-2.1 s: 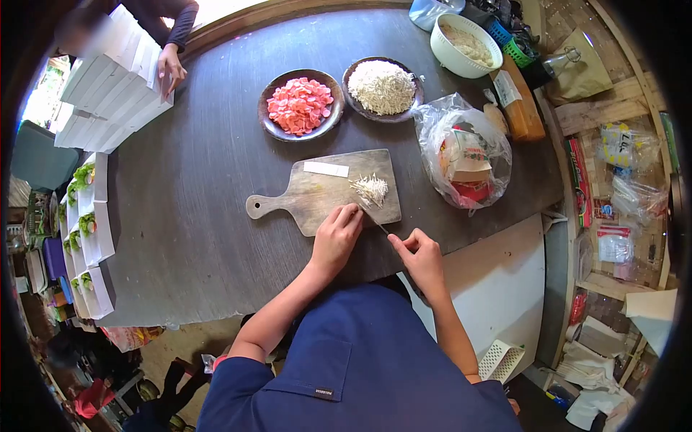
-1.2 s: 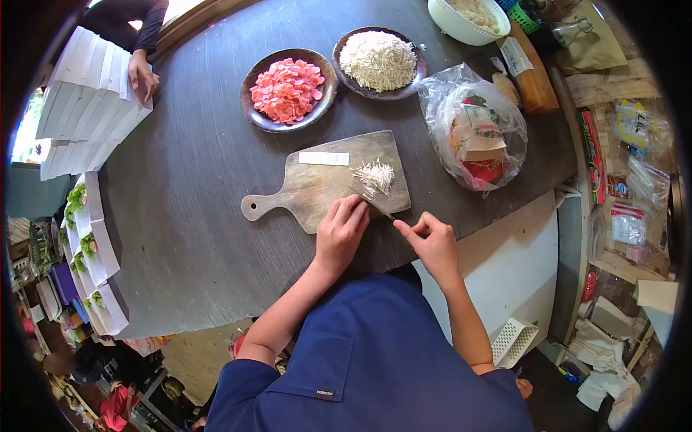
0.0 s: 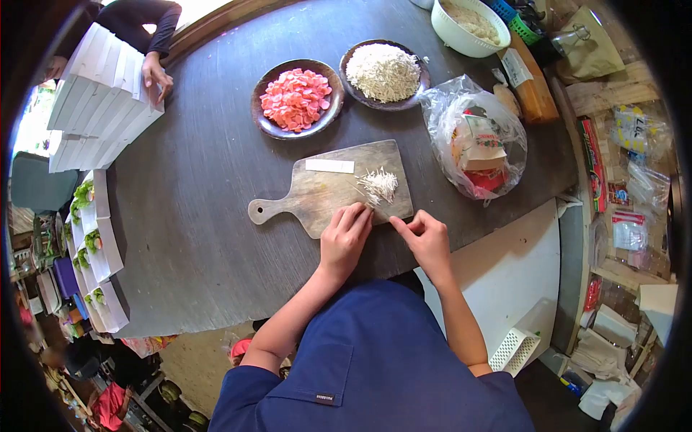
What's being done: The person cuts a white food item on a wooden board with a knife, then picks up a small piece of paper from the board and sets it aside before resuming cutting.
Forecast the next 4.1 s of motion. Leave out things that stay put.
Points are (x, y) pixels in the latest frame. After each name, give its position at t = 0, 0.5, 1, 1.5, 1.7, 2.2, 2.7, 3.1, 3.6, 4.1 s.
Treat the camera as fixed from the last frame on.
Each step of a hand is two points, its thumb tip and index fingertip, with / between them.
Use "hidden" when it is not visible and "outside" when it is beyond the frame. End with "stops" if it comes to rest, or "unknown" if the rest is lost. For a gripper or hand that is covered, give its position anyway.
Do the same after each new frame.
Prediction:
right hand: (391, 220)/(412, 234) (391, 224)/(414, 238) (397, 229)/(419, 242) (395, 225)/(416, 238) (398, 231)/(419, 245) (390, 221)/(410, 235) (399, 232)/(420, 245) (391, 222)/(411, 235) (390, 225)/(411, 238) (396, 229)/(417, 242)

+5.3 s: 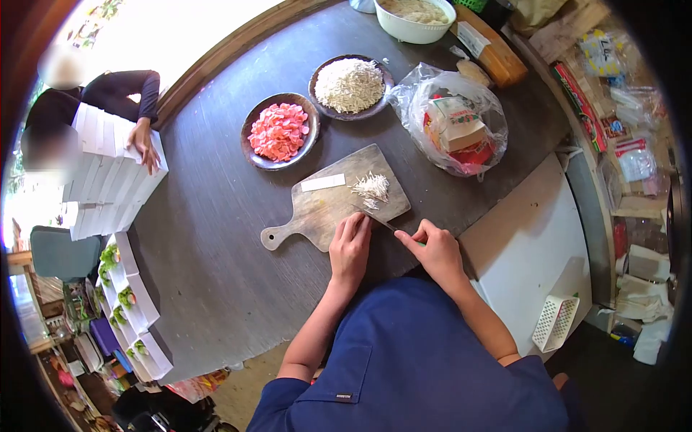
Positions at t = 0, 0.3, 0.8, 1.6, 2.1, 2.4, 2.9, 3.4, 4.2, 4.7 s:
small kitchen knife with green handle: (389, 227) (378, 219) (388, 225) (388, 225) (388, 227) (374, 218) (388, 227) stops
right hand: (397, 234)/(420, 243) (386, 225)/(409, 231) (396, 233)/(418, 239) (396, 231)/(419, 238) (396, 232)/(419, 240) (384, 223)/(406, 229) (397, 235)/(419, 241) (394, 232)/(416, 238) (392, 229)/(415, 236) (394, 234)/(419, 239)

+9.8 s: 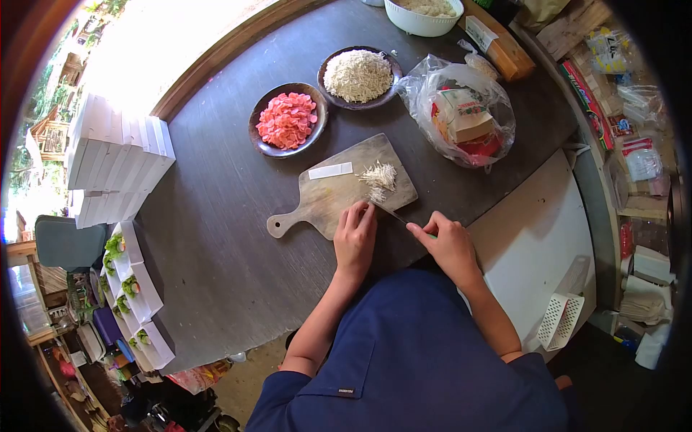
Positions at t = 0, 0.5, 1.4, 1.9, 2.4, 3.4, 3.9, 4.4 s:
small kitchen knife with green handle: (401, 219) (393, 211) (394, 215) (390, 210) (385, 211) (389, 214) (379, 209) (391, 216)
right hand: (410, 226)/(430, 234) (400, 217)/(420, 225) (402, 221)/(425, 230) (397, 217)/(418, 225) (393, 217)/(416, 224) (397, 219)/(419, 227) (389, 214)/(411, 223) (398, 223)/(423, 230)

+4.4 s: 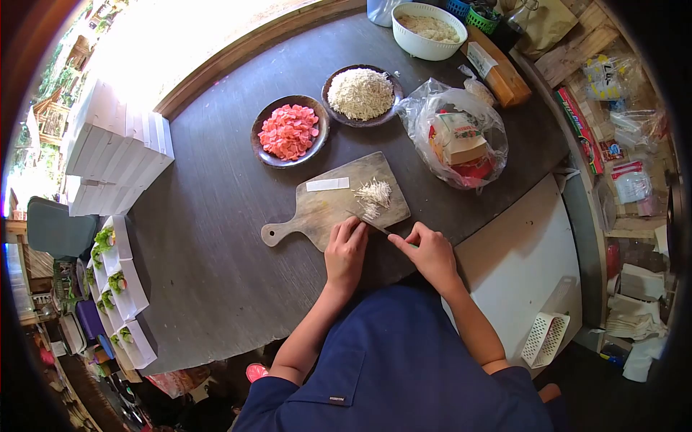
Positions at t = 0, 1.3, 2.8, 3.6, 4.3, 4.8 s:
right hand: (391, 238)/(414, 246) (383, 233)/(405, 243) (383, 229)/(401, 240) (383, 231)/(402, 240) (385, 231)/(404, 240) (389, 240)/(410, 248)

